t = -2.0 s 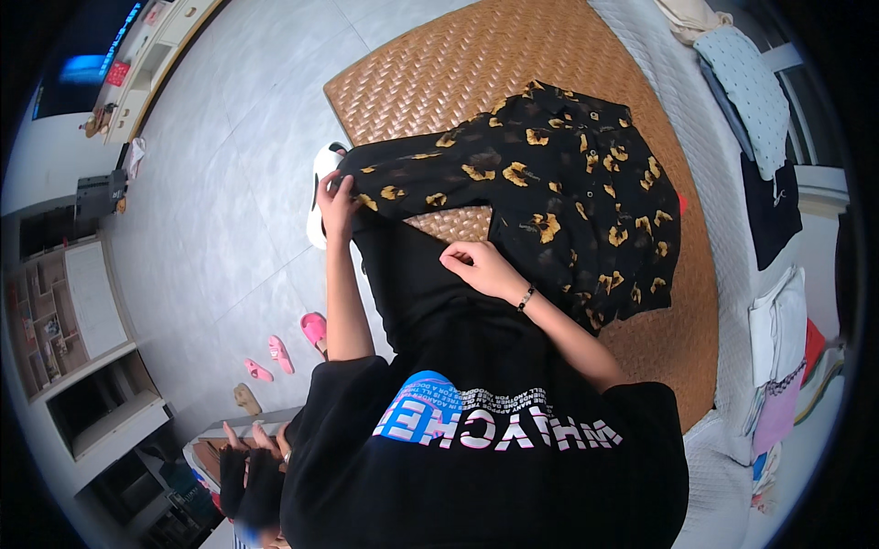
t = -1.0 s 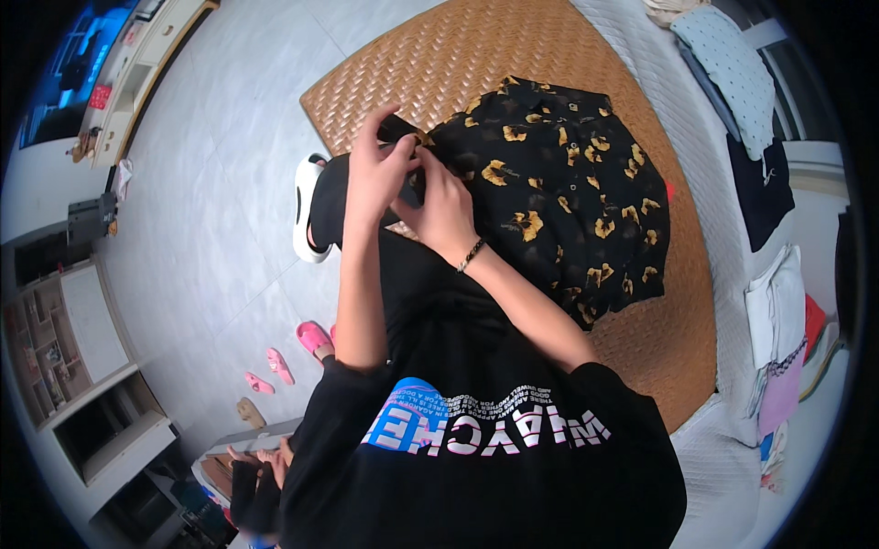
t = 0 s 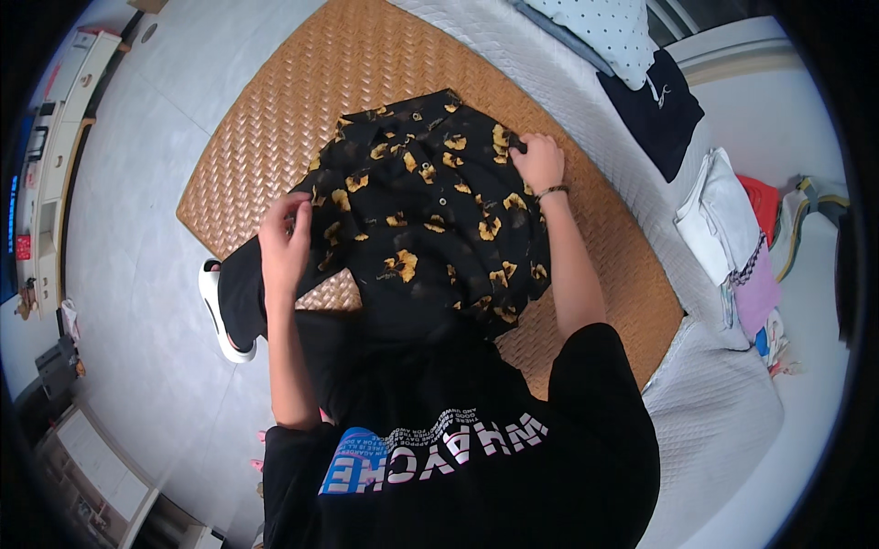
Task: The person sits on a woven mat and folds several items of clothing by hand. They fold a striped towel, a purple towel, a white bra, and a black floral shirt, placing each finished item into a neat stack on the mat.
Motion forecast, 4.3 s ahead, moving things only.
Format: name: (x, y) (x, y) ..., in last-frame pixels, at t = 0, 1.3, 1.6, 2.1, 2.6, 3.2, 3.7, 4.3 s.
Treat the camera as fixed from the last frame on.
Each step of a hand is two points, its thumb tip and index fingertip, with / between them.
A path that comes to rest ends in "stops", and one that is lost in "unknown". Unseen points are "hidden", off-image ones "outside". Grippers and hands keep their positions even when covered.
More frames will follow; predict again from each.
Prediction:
black floral shirt: (422, 211) (424, 206) (432, 204) (432, 205) (442, 204) (446, 208) (435, 201) (439, 208)
left hand: (307, 204)/(308, 198) (466, 233)/(462, 196) (465, 232)/(462, 195) (464, 231)/(462, 194) (464, 221)/(463, 198) (457, 95)/(452, 83) (490, 206)/(480, 172) (452, 153)/(445, 153)
right hand: (515, 149)/(524, 142) (514, 130)/(518, 128) (544, 115)/(546, 112) (525, 119)/(531, 120) (560, 251)/(573, 253) (553, 306)/(556, 311) (513, 142)/(523, 133) (480, 162)/(485, 157)

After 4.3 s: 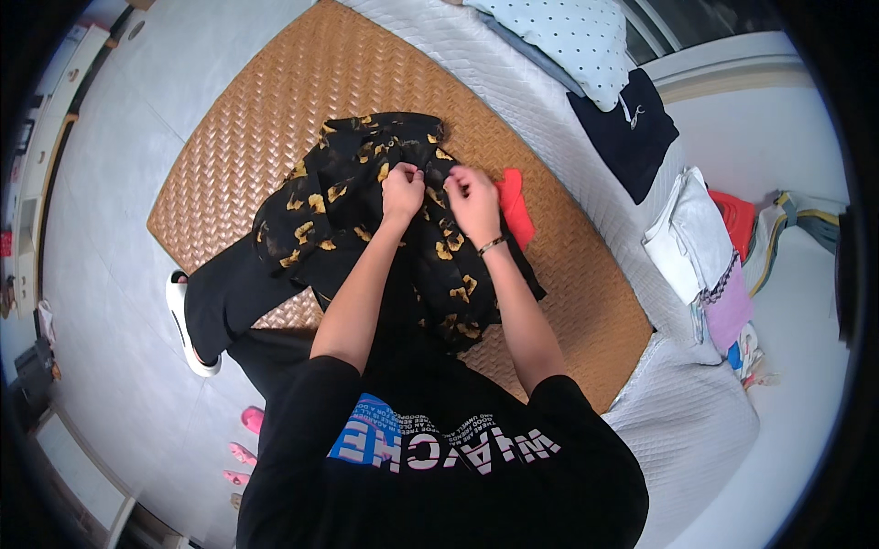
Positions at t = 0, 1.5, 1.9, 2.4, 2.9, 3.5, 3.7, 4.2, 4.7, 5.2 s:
black floral shirt: (402, 229) (391, 238) (397, 233) (391, 237) (386, 259) (400, 252) (393, 273) (392, 286) (390, 295) (396, 309)
left hand: (419, 172)/(413, 172) (313, 182)/(318, 173) (276, 270)/(264, 256) (400, 336)/(405, 319) (317, 341)/(321, 328) (340, 355)/(334, 347) (324, 365)/(314, 356) (284, 392)/(284, 378) (207, 383)/(210, 361) (213, 393)/(203, 370)
right hand: (446, 183)/(451, 177) (496, 136)/(498, 130) (512, 260)/(528, 259) (562, 273)/(562, 273) (545, 277)/(552, 270) (447, 324)/(455, 328) (459, 351)/(470, 338) (527, 360)/(522, 346) (563, 343)/(578, 346) (583, 344)/(588, 340)

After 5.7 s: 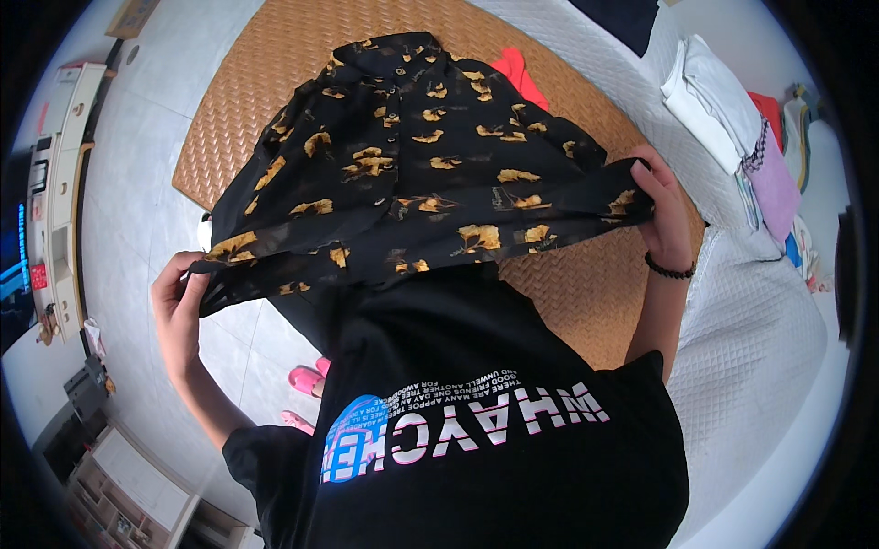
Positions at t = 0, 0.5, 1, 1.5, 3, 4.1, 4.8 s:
black floral shirt: (402, 162) (410, 159) (395, 178) (396, 164) (404, 169) (399, 173) (396, 158)
left hand: (208, 269)/(209, 265) (229, 274)/(222, 272) (320, 360)/(321, 336) (411, 216)/(410, 200) (263, 224)/(266, 221) (308, 287)/(300, 284) (295, 313)/(288, 286)
right hand: (631, 163)/(623, 157) (625, 157)/(626, 151) (533, 233)/(534, 226) (587, 152)/(596, 145) (599, 116)/(609, 116) (506, 239)/(512, 243) (564, 226)/(562, 196)

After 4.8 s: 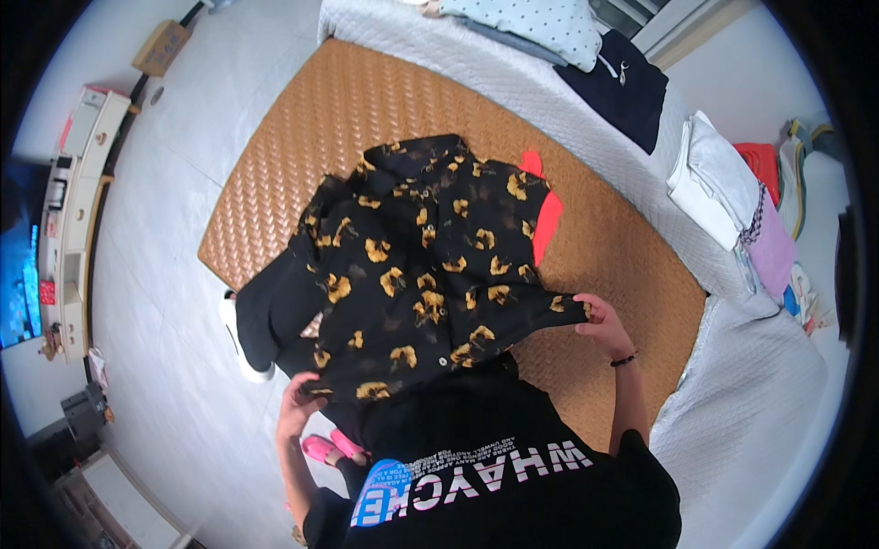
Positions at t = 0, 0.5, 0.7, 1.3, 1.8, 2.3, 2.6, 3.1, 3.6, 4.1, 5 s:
left hand: (326, 399)/(320, 376) (306, 358)/(311, 361) (290, 352)/(296, 354) (333, 396)/(336, 363) (303, 371)/(304, 356) (288, 392)/(282, 380) (269, 403)/(259, 411) (263, 395)/(265, 379) (266, 387)/(265, 372) (269, 389)/(273, 385) (283, 395)/(292, 399)
right hand: (575, 323)/(574, 296) (548, 294)/(550, 292) (558, 288)/(559, 284) (549, 311)/(545, 290) (569, 303)/(571, 301) (587, 305)/(599, 300) (612, 305)/(619, 298) (629, 294)/(625, 282) (573, 316)/(580, 308) (595, 288)/(592, 296) (498, 276)/(498, 270)

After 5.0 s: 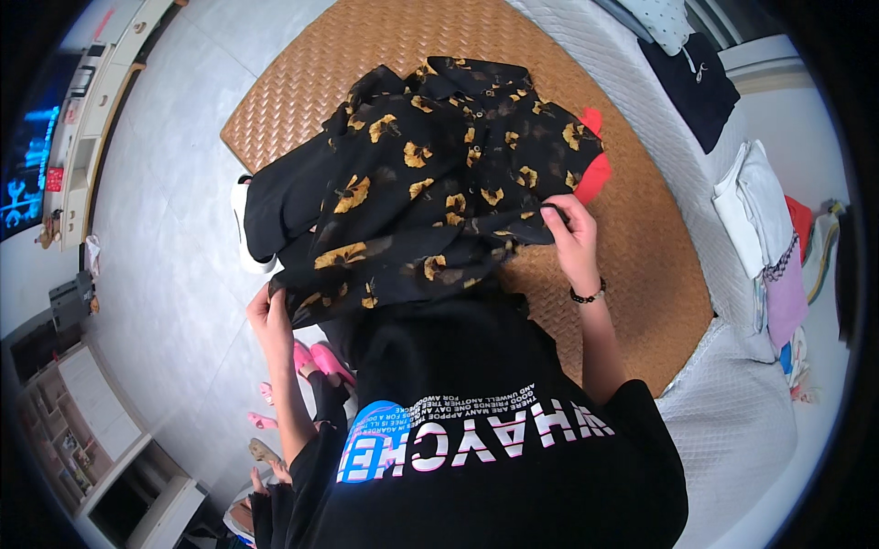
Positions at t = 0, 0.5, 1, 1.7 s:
black floral shirt: (450, 178) (451, 176) (457, 183) (457, 206)
left hand: (278, 285)/(286, 291) (301, 304)/(293, 305) (269, 309)/(270, 291) (265, 327)/(278, 313)
right hand: (539, 212)/(541, 207) (604, 250)/(600, 233) (654, 303)/(653, 292) (635, 332)/(631, 326)

